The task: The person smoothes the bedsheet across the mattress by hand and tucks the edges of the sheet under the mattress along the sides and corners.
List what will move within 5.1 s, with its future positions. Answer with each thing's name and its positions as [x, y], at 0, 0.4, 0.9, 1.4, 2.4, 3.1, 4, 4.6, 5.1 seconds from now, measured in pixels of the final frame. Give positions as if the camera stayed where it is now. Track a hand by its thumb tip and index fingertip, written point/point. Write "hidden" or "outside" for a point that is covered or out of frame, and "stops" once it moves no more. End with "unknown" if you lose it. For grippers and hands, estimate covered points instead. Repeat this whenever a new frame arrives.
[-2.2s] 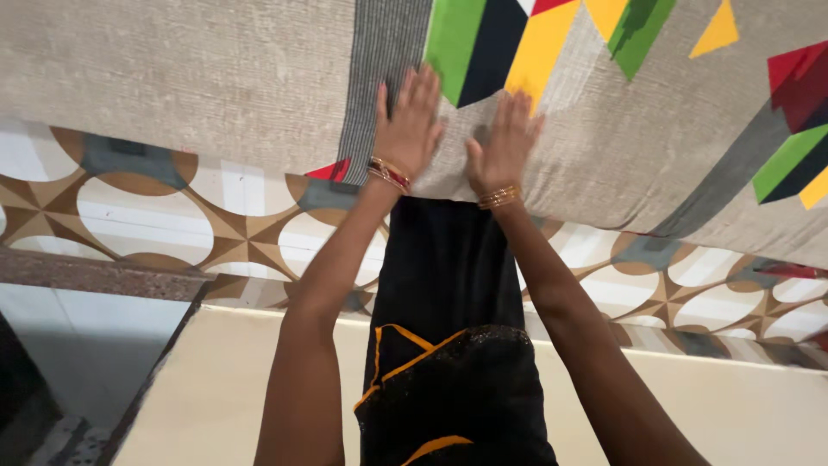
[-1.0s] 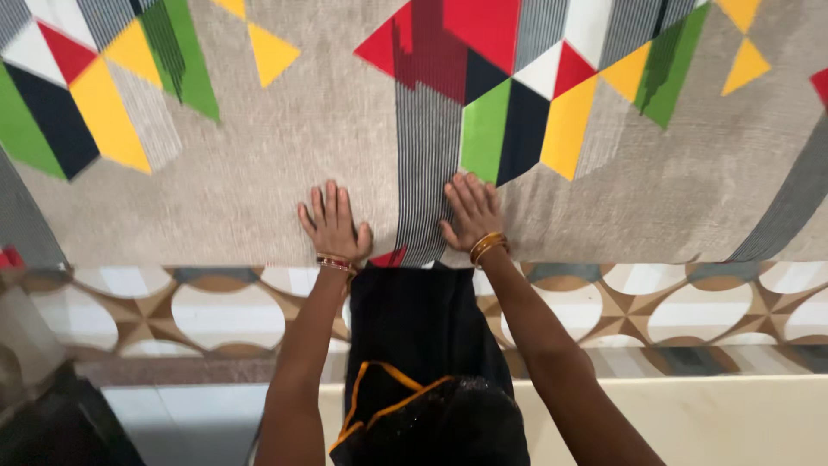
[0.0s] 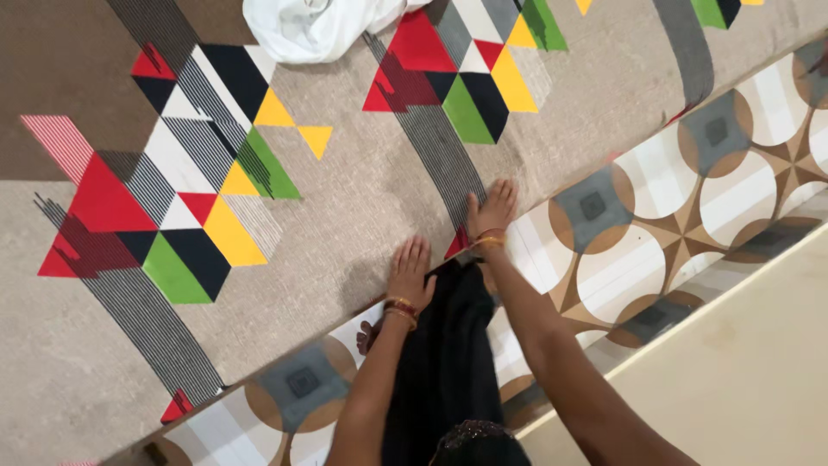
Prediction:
geometric patterned bedsheet: [285, 162] [302, 166] [343, 167] [362, 210] [337, 206] [360, 237] [335, 226] [309, 279] [267, 307]
left hand: [433, 277]/[422, 242] [404, 277]/[376, 244] [402, 281]/[387, 254] [409, 282]/[393, 256] [344, 238]/[317, 208] [370, 295]/[364, 280] [177, 352]/[140, 362] [376, 271]/[361, 255] [310, 317]/[290, 304]
right hand: [472, 195]/[501, 179] [386, 207]/[406, 175] [462, 170]/[494, 143] [437, 211]/[437, 178] [374, 207]/[365, 171] [397, 288]/[386, 287] [401, 293]/[397, 294] [399, 290]/[395, 292] [336, 321]/[331, 291]

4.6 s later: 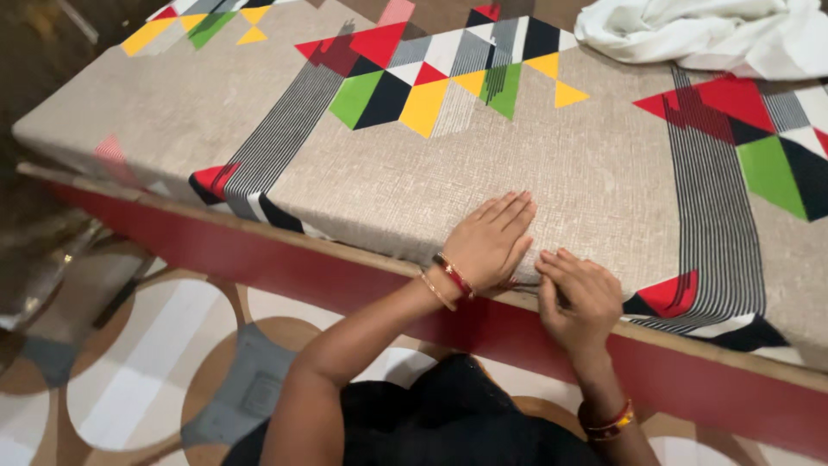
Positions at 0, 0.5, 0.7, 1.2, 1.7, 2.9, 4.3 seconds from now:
geometric patterned bedsheet: [466, 149] [397, 152] [370, 141] [327, 142] [290, 132] [271, 97] [216, 97]
left hand: [526, 241]/[527, 202] [410, 219]/[412, 183] [394, 220]/[398, 179] [335, 244]/[334, 176] [271, 216]/[269, 160] [207, 177]/[205, 134] [129, 140]/[133, 120]
right hand: [545, 269]/[539, 263] [428, 251]/[466, 199] [379, 250]/[410, 183] [345, 246]/[344, 182] [274, 218]/[266, 163] [216, 165]/[224, 122] [147, 153]/[139, 125]

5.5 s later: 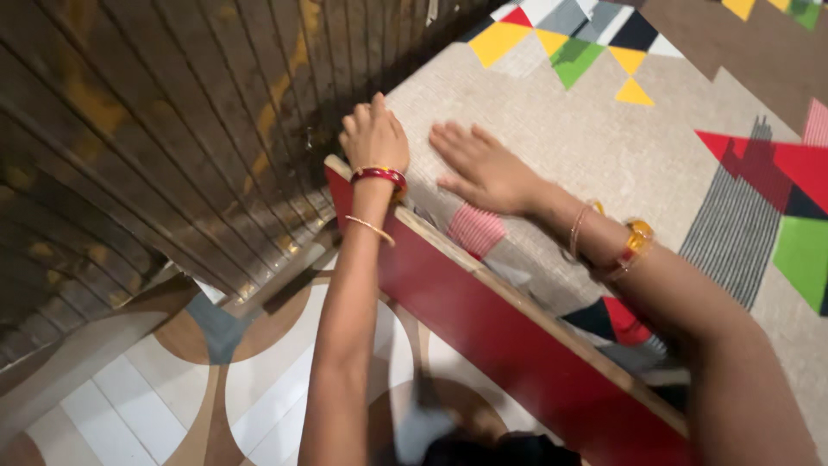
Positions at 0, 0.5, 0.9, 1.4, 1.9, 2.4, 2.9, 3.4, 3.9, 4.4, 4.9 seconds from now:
geometric patterned bedsheet: [660, 175] [672, 127] [680, 119] [668, 133] [679, 137] [709, 157] [699, 152] [668, 176] [675, 222] [693, 235] [758, 261]
left hand: [390, 116]/[379, 96] [388, 119]/[379, 95] [384, 119]/[379, 95] [462, 100]/[448, 67] [415, 139]/[413, 101] [470, 131]/[456, 96] [438, 173]/[422, 129] [568, 211]/[563, 156] [582, 221]/[573, 164] [581, 235]/[580, 177] [559, 238]/[566, 184]
right hand: [442, 186]/[436, 134] [441, 233]/[435, 158] [437, 230]/[427, 153] [475, 81]/[499, 50] [429, 151]/[426, 108] [486, 148]/[487, 116] [527, 250]/[515, 192] [621, 240]/[626, 186] [624, 338]/[628, 274] outside outside

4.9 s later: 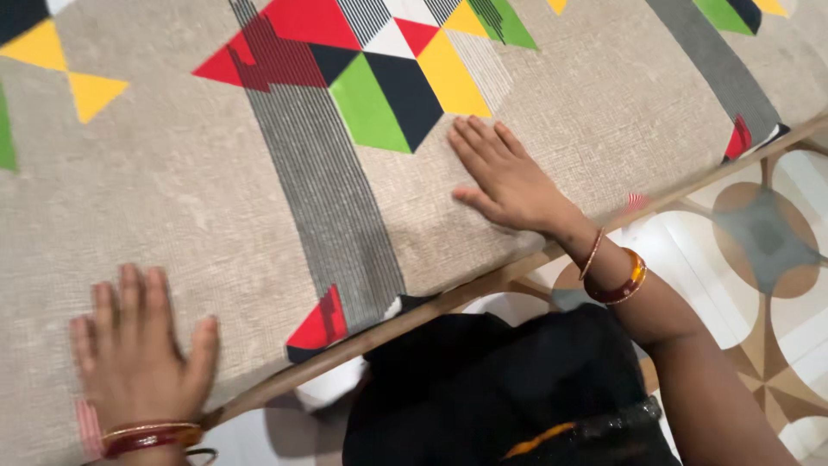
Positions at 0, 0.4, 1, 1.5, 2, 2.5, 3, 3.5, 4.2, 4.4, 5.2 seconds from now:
geometric patterned bedsheet: [336, 162] [461, 167] [505, 181] [544, 170] [549, 166] [524, 155] [570, 163] [531, 160] [528, 166] [527, 167] [565, 152]
left hand: [208, 315]/[146, 267] [221, 332]/[155, 324] [561, 164]/[527, 116] [557, 224]/[547, 192] [614, 266]/[605, 226] [599, 252]/[587, 244] [612, 254]/[592, 151] [582, 241]/[570, 157] [580, 239]/[569, 156] [570, 228]/[566, 160] [629, 245]/[584, 156]
right hand: [455, 194]/[452, 132] [488, 323]/[440, 247] [577, 189]/[567, 121] [584, 229]/[569, 203] [642, 252]/[620, 224] [622, 279]/[613, 236] [618, 245]/[639, 143] [586, 244]/[583, 157] [582, 243]/[580, 155] [581, 232]/[581, 157] [611, 205]/[606, 133]

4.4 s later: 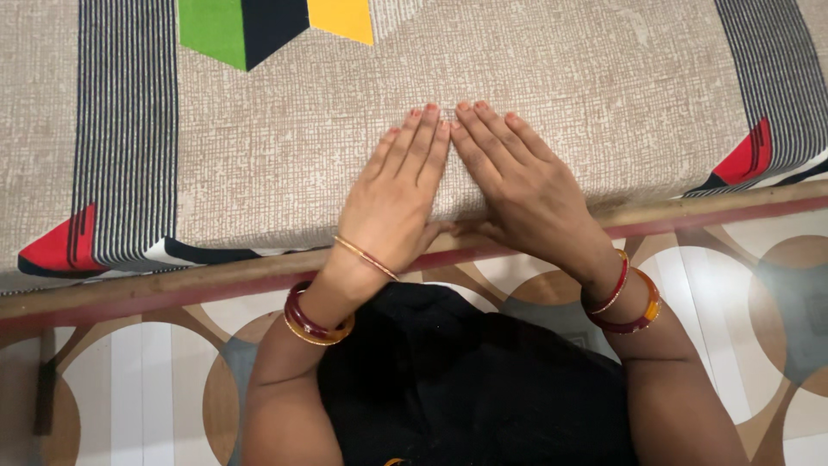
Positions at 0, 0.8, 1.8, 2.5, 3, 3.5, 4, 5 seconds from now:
geometric patterned bedsheet: [388, 123] [410, 103] [347, 73] [347, 64] [372, 50] [438, 5] [434, 49] [471, 34]
left hand: [446, 220]/[439, 124] [453, 255]/[387, 106] [225, 146]/[132, 88] [638, 140]/[621, 59] [481, 192]/[503, 100] [482, 211]/[509, 129] [467, 243]/[489, 198] [547, 223]/[499, 151]
right hand: [461, 229]/[458, 125] [506, 203]/[521, 103] [687, 126]/[739, 76] [678, 126]/[732, 86] [678, 146]/[694, 75] [670, 146]/[658, 80] [645, 200]/[624, 144] [688, 156]/[711, 83]

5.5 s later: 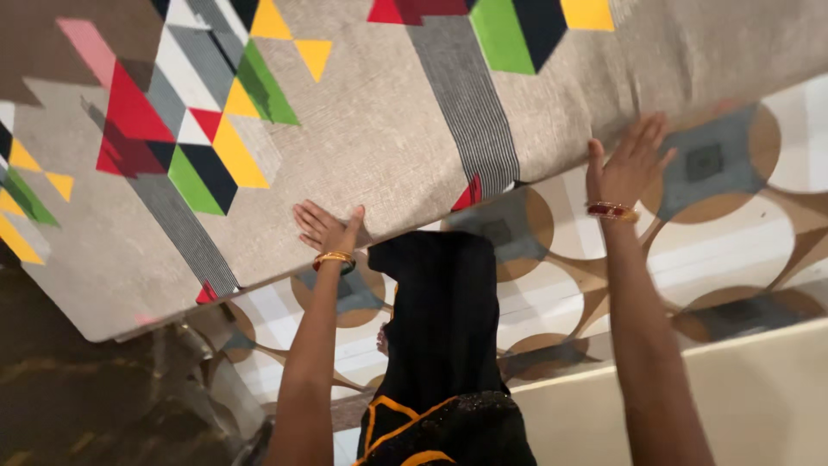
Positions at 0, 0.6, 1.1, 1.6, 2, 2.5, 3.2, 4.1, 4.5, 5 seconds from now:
geometric patterned bedsheet: [336, 116] [333, 140] [278, 145] [225, 151] [215, 128] stops
left hand: [361, 205]/[300, 203] [371, 206]/[314, 201] [343, 239]/[319, 206] [118, 218]/[76, 217] [125, 221]/[81, 217] [141, 221]/[102, 216] [164, 217]/[139, 212] [138, 207]/[129, 242] [143, 191]/[162, 241] [112, 189]/[140, 238]
right hand: [576, 143]/[632, 111] [385, 212]/[380, 176] [326, 195]/[347, 139] [340, 200]/[359, 139] [338, 200]/[360, 137] [306, 188]/[340, 130] [86, 214]/[73, 183] [96, 206]/[73, 183] outside [4, 61]/outside

